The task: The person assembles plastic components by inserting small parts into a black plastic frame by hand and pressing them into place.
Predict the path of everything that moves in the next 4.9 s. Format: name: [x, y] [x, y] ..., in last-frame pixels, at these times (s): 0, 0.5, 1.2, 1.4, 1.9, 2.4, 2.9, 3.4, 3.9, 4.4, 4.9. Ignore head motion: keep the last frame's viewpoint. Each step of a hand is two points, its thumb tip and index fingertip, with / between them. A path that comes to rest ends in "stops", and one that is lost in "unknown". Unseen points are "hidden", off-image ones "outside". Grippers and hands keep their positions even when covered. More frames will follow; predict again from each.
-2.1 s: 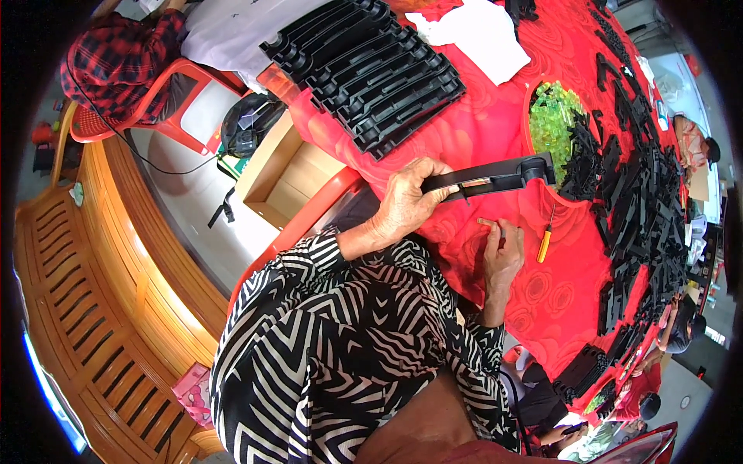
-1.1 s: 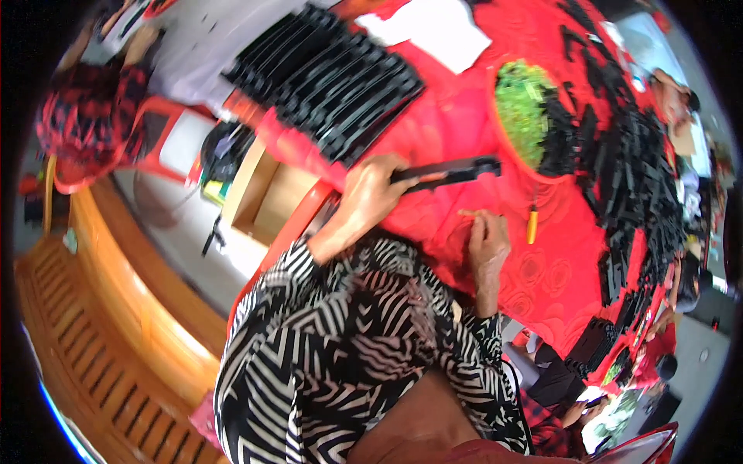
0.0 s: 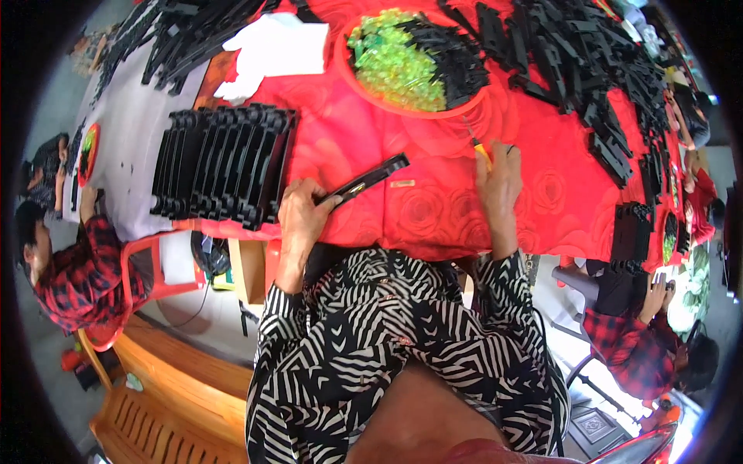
long black plastic frame: [362, 183] [369, 181] [349, 191] [355, 190] [357, 193] [373, 183] [374, 177] [364, 183] [366, 185] [369, 183] [381, 175]
yellow-handled screwdriver: [479, 148] [461, 158] [367, 182] [376, 177] [377, 184] [454, 163] [472, 146] [483, 157] stops
left hand: [333, 200]/[318, 197] [344, 198]/[324, 195] [347, 197]/[326, 194] [349, 198]/[327, 194] [353, 197]/[332, 194] [352, 199]/[331, 194] [349, 196]/[328, 194] [353, 195]/[330, 192] [353, 198]/[335, 192] [359, 193]/[342, 188] [359, 191]/[343, 185]
right hand: [482, 153]/[494, 142] [464, 156]/[469, 141] [374, 163]/[355, 161] [384, 153]/[361, 142] [378, 158]/[358, 145] [468, 135]/[457, 113] [473, 141]/[488, 124] [378, 176]/[387, 155] [382, 175]/[388, 158] [381, 175]/[388, 158] [411, 159]/[416, 138]

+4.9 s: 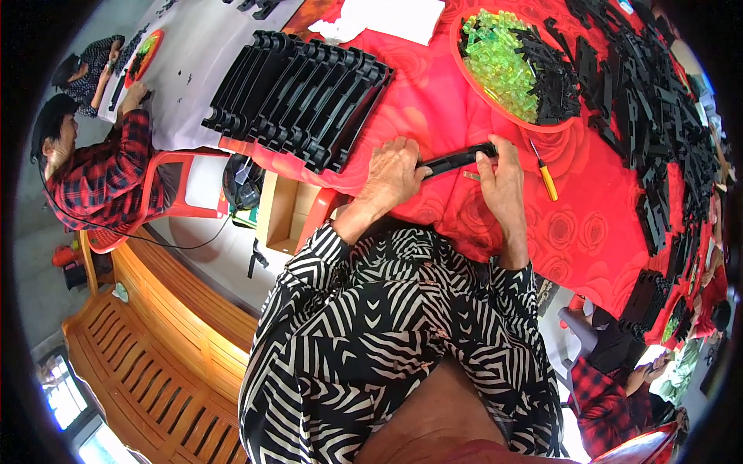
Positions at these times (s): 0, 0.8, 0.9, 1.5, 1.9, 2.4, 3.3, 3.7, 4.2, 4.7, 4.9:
long black plastic frame: [450, 161] [449, 158] [450, 158] [458, 158] [459, 159] [457, 160] [466, 157] [450, 165] [454, 170] [442, 173] [435, 171]
left hand: [423, 169]/[410, 159] [430, 167]/[420, 167] [431, 168]/[421, 168] [445, 168]/[428, 176] [449, 166]/[433, 176] [445, 170]/[432, 178] [437, 166]/[430, 177] [425, 163]/[413, 181] [436, 177]/[425, 189] [415, 182]/[407, 182] [406, 179]/[401, 178]
right hand: [484, 156]/[493, 138] [483, 154]/[491, 123] [485, 155]/[492, 123] [486, 164]/[494, 129] [486, 165]/[496, 128] [480, 168]/[496, 132] [467, 165]/[494, 135] [441, 172]/[490, 137] [471, 162]/[480, 141] [472, 160]/[483, 144] [476, 162]/[491, 146]

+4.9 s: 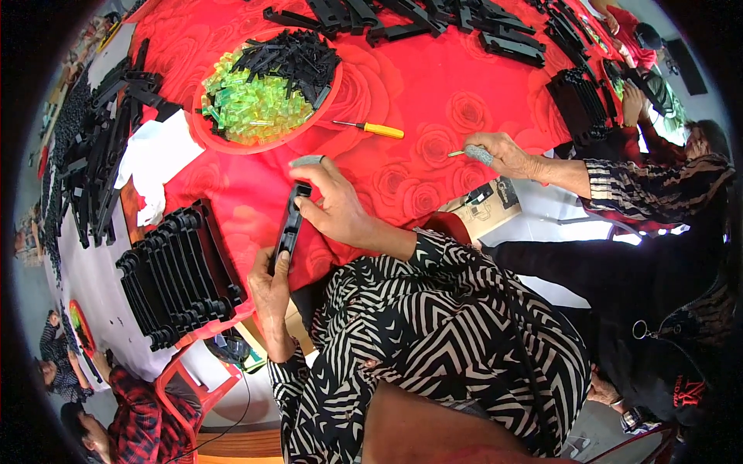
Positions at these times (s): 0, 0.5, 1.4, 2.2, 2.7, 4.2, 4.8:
long black plastic frame: [289, 230] [296, 228] [289, 232] [301, 241] [254, 206] [254, 194] [248, 197]
left hand: [283, 253]/[282, 254] [284, 253]/[276, 247] [280, 257]/[272, 252] [298, 248]/[286, 243] [273, 238]/[243, 231] [254, 204]/[266, 193] [248, 200]/[262, 194]
right hand: [302, 194]/[295, 172] [358, 193]/[354, 172] [393, 141]/[403, 132] [319, 231]/[308, 222] [292, 215]/[291, 198] [281, 218]/[281, 201] [278, 221]/[277, 201]

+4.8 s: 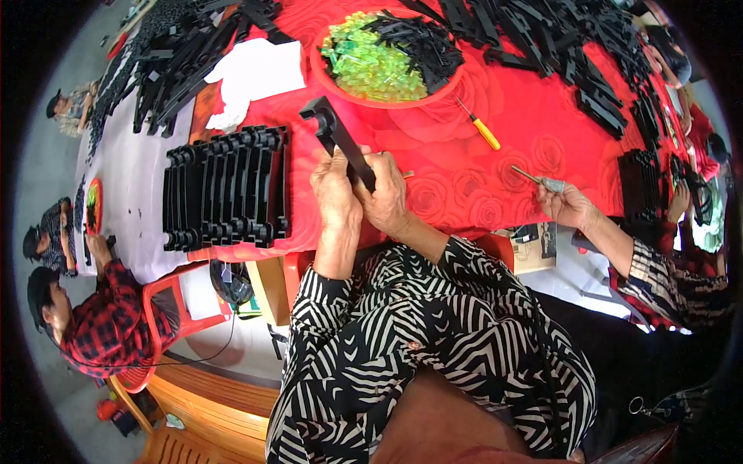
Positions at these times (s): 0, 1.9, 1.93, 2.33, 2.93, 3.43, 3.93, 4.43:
long black plastic frame: [342, 142] [380, 185] [379, 184] [364, 192] [361, 197] stops
thin metal rod tool: [526, 175] hidden hidden [495, 162] [379, 182] [377, 185] stops
left hand: [341, 144]/[357, 145] [365, 193]/[353, 185] [363, 192]/[351, 185] [362, 215]/[352, 200] [362, 212]/[356, 203] stops
right hand: [359, 176]/[369, 157] [522, 171]/[522, 159] [523, 170]/[522, 159] [519, 140]/[515, 130] [403, 135]/[388, 131] [399, 139]/[386, 132] [396, 142]/[384, 137] [397, 139]/[385, 137]

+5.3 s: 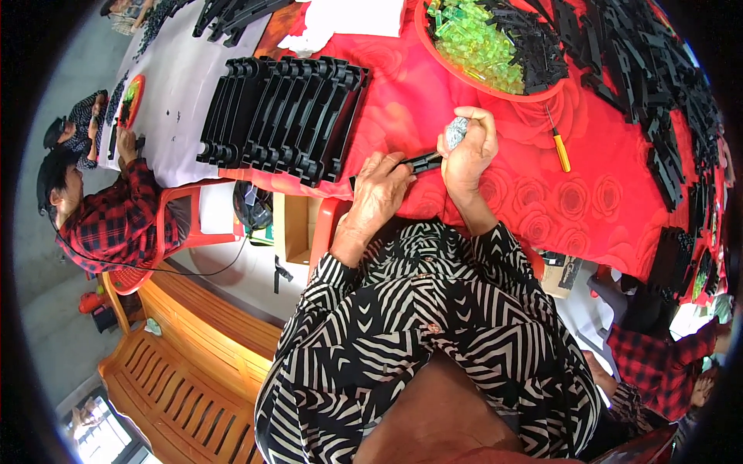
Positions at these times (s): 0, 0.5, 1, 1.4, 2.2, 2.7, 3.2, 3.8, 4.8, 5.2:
thin metal rod tool: [435, 159] [443, 156] [451, 153] [477, 116] [436, 157] [433, 157] [436, 151] [440, 144] [450, 139] [445, 140]
left hand: [410, 178]/[407, 169] [410, 180]/[407, 171] [413, 178]/[410, 168] [411, 175]/[409, 165] [411, 176]/[407, 168] [412, 179]/[410, 169] [407, 179]/[414, 163] [403, 175]/[419, 153] [395, 189]/[397, 166] [395, 184]/[399, 167]
right hand: [470, 121]/[459, 115] [453, 124]/[436, 120] [497, 117]/[485, 107] [516, 77]/[501, 74] [463, 117]/[453, 112] [461, 114]/[447, 114] [450, 110]/[436, 109] [465, 99]/[454, 97] [486, 101]/[472, 95] [474, 100]/[463, 94]

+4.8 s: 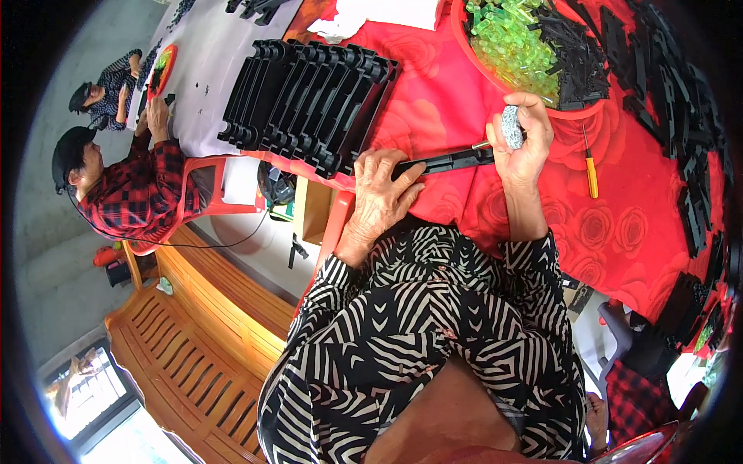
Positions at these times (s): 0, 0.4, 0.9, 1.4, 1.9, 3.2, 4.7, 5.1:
long black plastic frame: [432, 166] [432, 165] [441, 162] [441, 161] [446, 153] [461, 166] [465, 156] [469, 153]
thin metal rod tool: [481, 145] [475, 144] [470, 147] [466, 147] hidden [477, 129] [474, 123] [477, 121]
left hand: [417, 186]/[422, 164] [418, 181]/[425, 165] [420, 178]/[443, 159] [420, 179]/[446, 160] [423, 177]/[411, 149] [451, 186]/[438, 164] [450, 176]/[448, 173] [450, 176]/[444, 167]
right hand: [524, 110]/[510, 101] [512, 107]/[501, 98] [497, 108]/[491, 103] [493, 105]/[481, 100] [528, 130]/[510, 105] [483, 175]/[461, 146] [462, 160]/[483, 132] [465, 152]/[486, 128]

